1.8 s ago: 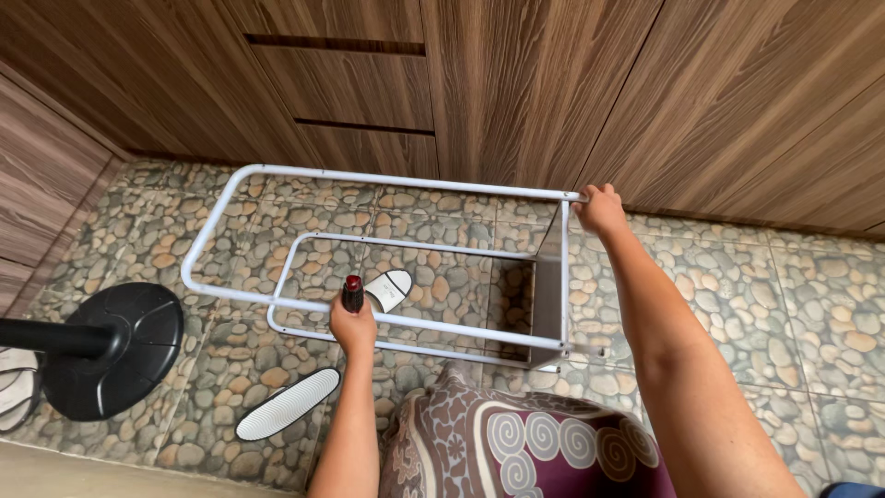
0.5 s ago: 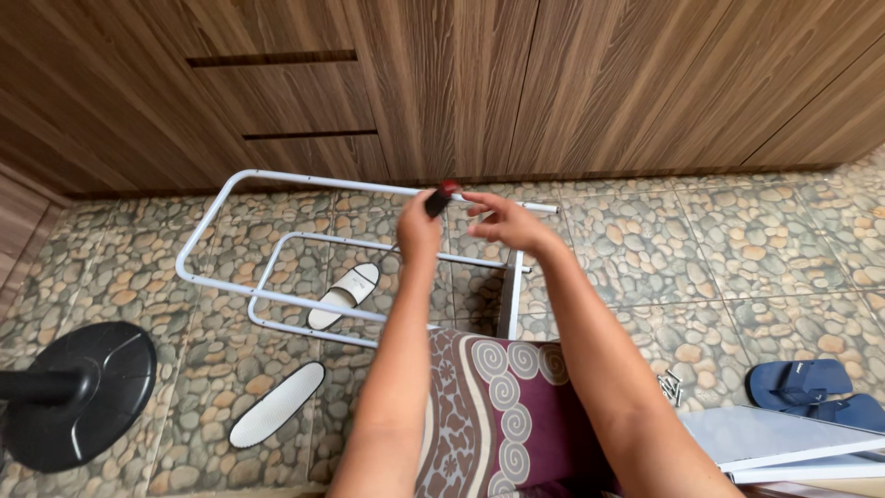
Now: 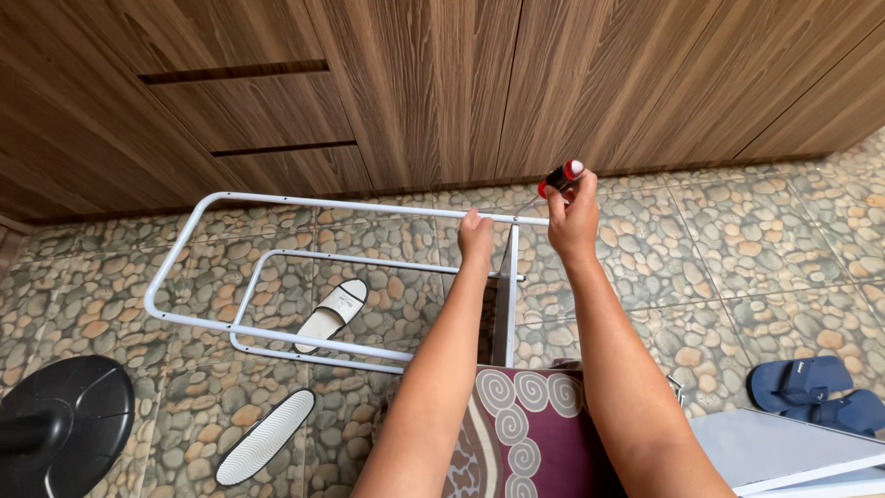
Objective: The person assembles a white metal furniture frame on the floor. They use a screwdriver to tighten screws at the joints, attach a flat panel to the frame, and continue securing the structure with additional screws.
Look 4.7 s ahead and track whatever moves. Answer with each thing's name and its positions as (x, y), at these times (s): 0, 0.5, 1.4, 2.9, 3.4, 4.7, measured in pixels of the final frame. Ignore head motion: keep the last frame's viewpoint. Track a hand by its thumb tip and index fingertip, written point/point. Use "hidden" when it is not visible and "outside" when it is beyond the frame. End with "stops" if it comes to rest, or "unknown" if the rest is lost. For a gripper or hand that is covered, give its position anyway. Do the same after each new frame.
red and black screwdriver: (550, 187) (555, 181) (550, 181) (544, 167) (520, 168) (520, 169)
left hand: (490, 216)/(475, 204) (511, 221)/(510, 217) (513, 224)/(508, 220) (504, 222)/(512, 222) (520, 208)/(519, 185) (519, 197)/(519, 194)
right hand: (550, 187)/(565, 173) (552, 184)/(569, 168) (545, 188)/(561, 169) (538, 170)/(563, 122) (516, 181)/(528, 129) (509, 179)/(511, 145)

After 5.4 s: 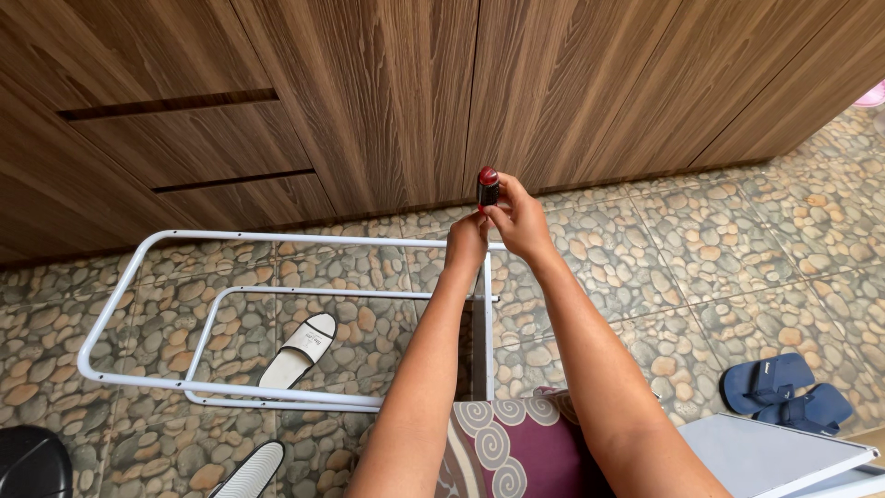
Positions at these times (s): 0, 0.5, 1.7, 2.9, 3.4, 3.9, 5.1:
white metal rack frame with panel: (318, 322) (315, 321) (327, 321) (336, 315) (339, 315) (334, 320) (331, 320)
left hand: (488, 218)/(490, 215) (484, 220)/(491, 211) (490, 226)/(489, 224) (488, 228)/(490, 224) (494, 227)/(490, 225) (492, 232)/(492, 231) (446, 248)/(442, 232)
right hand: (486, 208)/(490, 174) (480, 199)/(496, 179) (470, 184)/(475, 186) (468, 192)/(467, 178) (475, 190)/(476, 181) (474, 209)/(481, 200) (471, 194)/(482, 189)

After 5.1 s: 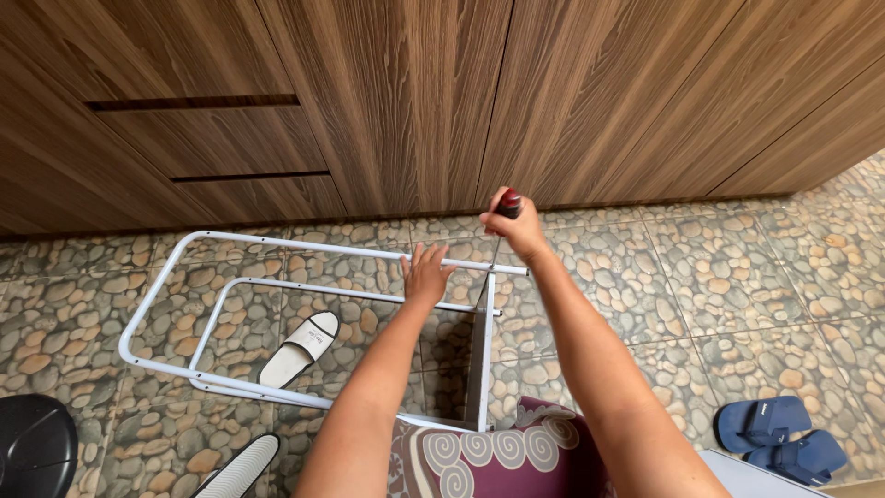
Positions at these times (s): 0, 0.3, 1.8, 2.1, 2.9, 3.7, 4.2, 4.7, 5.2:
red and black screwdriver: (503, 219) (514, 212) (505, 199) (488, 230) (505, 214) (499, 216) (506, 207) (494, 204) (506, 218)
left hand: (453, 264)/(450, 247) (452, 271)/(446, 267) (499, 255)/(501, 252) (498, 259)/(495, 258) (499, 254)/(500, 251) (493, 257)/(492, 256) (497, 260)/(494, 260) (499, 262)/(494, 260) (500, 261)/(505, 255)
right hand: (481, 216)/(493, 211) (495, 198)/(518, 197) (484, 190)/(502, 178) (467, 230)/(475, 224) (489, 201)/(490, 189) (483, 204)/(499, 195) (489, 195)/(511, 178) (475, 200)/(492, 186) (483, 223)/(493, 214)

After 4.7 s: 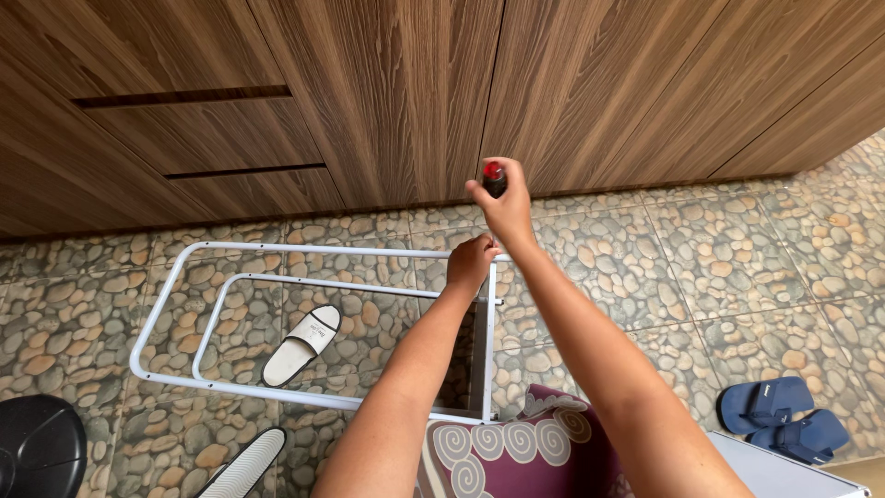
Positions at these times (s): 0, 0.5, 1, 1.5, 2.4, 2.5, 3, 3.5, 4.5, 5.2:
red and black screwdriver: (494, 190) (506, 204) (505, 205) (511, 204) (506, 206) (519, 190) (500, 210) (495, 210) (516, 184) (517, 194)
right hand: (474, 186)/(491, 171) (482, 209)/(493, 200) (485, 216)/(489, 203) (489, 191)/(502, 196) (485, 198)/(492, 194) (502, 174)/(518, 166) (480, 212)/(481, 192) (471, 203)/(483, 207) (504, 171)/(524, 158) (495, 175)/(509, 180)

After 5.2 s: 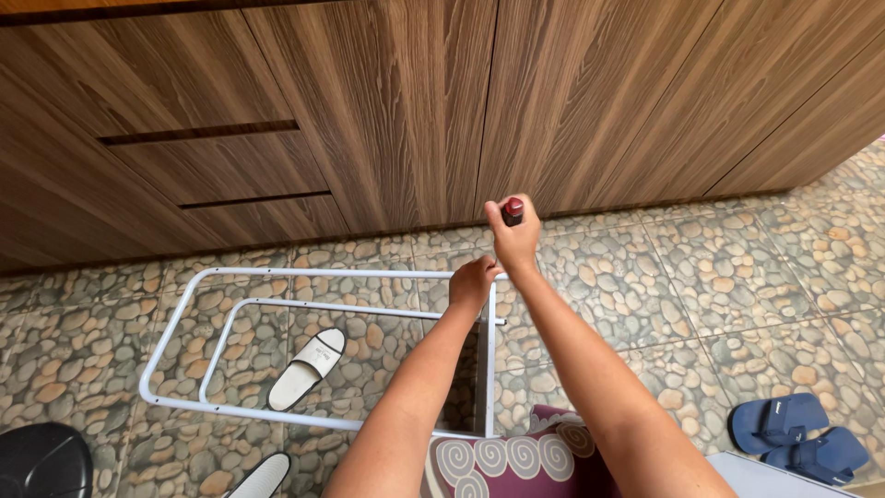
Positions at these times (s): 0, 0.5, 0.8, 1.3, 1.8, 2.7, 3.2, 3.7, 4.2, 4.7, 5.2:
red and black screwdriver: (510, 221) (504, 216) (491, 234) (490, 230) (496, 214) (505, 231) (501, 234) (487, 226) (500, 234) (514, 216) (506, 202)
left hand: (502, 268)/(491, 271) (494, 267)/(494, 267) (495, 273)/(499, 267) (494, 268)/(492, 269) (499, 269)/(490, 267) (499, 258)/(496, 252) (504, 261)/(496, 255) (295, 334)/(241, 331) (271, 391)/(276, 385) (269, 405)/(268, 398) (268, 395)/(263, 387)
right hand: (489, 204)/(502, 208) (488, 204)/(507, 193) (472, 243)/(479, 235) (475, 231)/(488, 209) (479, 221)/(501, 204) (490, 204)/(501, 215) (483, 213)/(492, 214) (469, 223)/(489, 217) (481, 224)/(503, 217) (516, 206)/(523, 183) (499, 186)/(520, 173)

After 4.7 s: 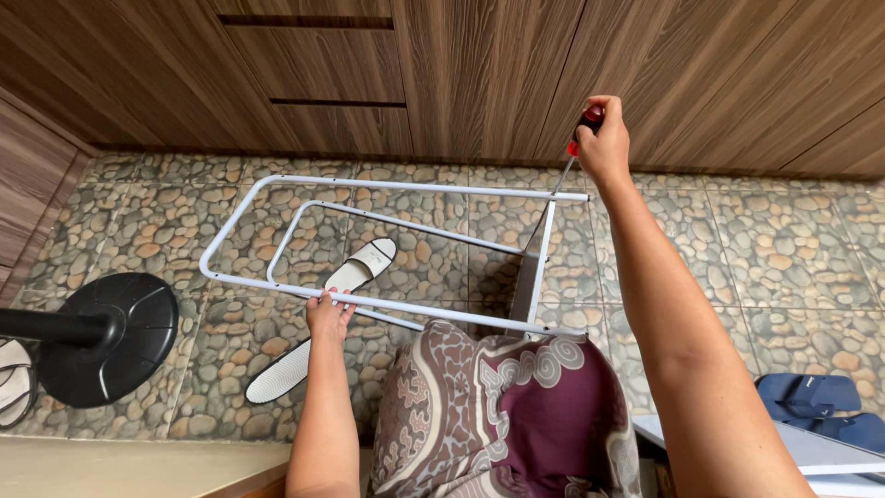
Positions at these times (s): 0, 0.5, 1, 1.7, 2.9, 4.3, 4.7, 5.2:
red and black screwdriver: (579, 138) (573, 123) (555, 123) (564, 130) (584, 140) stops
white metal rack frame with panel: (398, 257) (403, 254) (411, 259) (394, 259) (370, 240) stops
left hand: (325, 290)/(324, 287) (325, 283)/(320, 277) (363, 250)/(330, 257) (500, 196)/(492, 195) stops
right hand: (583, 127)/(595, 104) (569, 106)/(593, 94) (543, 114)/(563, 96) (558, 125)/(582, 98) (573, 133)/(598, 104) (598, 130)/(606, 113) (592, 129)/(608, 109) (586, 135)/(605, 109)

